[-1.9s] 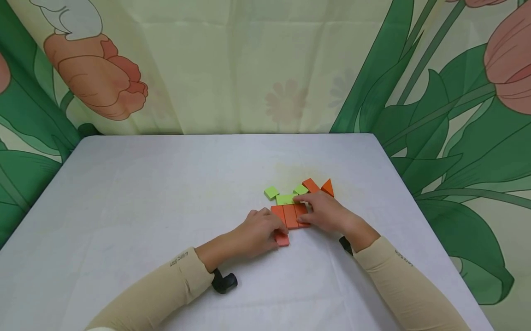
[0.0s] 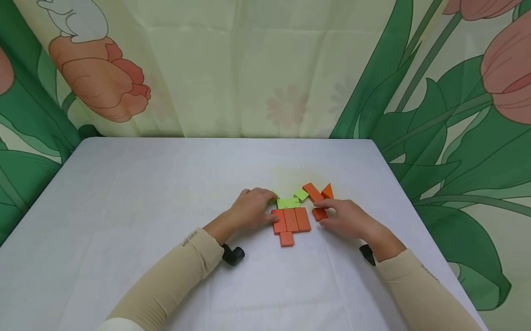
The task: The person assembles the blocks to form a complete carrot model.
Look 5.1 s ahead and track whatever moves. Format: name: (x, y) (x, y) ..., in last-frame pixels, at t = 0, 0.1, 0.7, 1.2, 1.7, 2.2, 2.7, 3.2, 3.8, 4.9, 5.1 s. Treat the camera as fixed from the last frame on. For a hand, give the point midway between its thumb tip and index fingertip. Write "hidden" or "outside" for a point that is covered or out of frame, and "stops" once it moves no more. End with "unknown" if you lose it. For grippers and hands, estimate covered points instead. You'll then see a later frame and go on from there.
small orange square block: (319, 214) (321, 213) (320, 224) (320, 233) (315, 240) (305, 239) stops
right hand: (320, 213) (323, 214) (324, 223) (323, 232) (318, 239) (307, 238) (305, 231) (304, 230) (292, 229) (313, 208) (316, 209)

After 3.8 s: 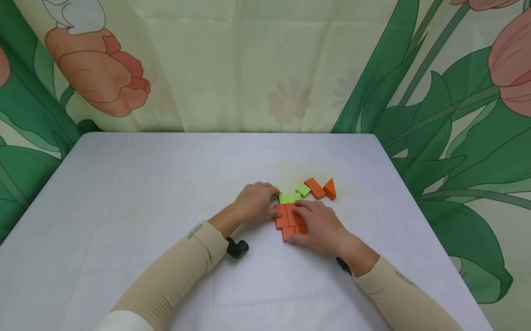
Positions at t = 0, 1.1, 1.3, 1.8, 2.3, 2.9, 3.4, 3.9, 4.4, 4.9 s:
orange rectangular block: (315, 188) (314, 187) (315, 188) (322, 199) (324, 203) (325, 217) (324, 229) (304, 246) (300, 247) (299, 246)
right hand: (293, 224) (314, 203) (317, 204) (327, 213) (331, 211) (335, 221) (334, 233) (315, 248) (310, 248) (305, 242)

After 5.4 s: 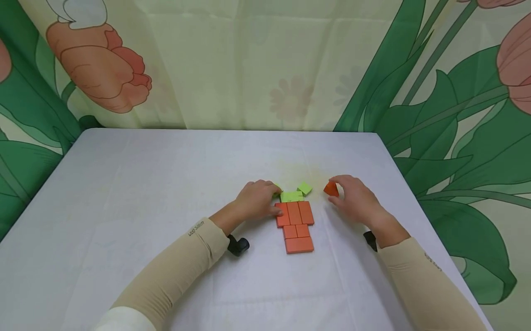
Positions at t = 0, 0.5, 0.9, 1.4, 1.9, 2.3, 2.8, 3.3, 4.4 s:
orange triangular block: (331, 188) (331, 187) (331, 189) (324, 206) (313, 220) (305, 234) (302, 250) (301, 256) (300, 258)
right hand: (333, 190) (335, 183) (333, 189) (325, 208) (314, 222) (308, 237) (304, 253) (303, 259) (302, 243)

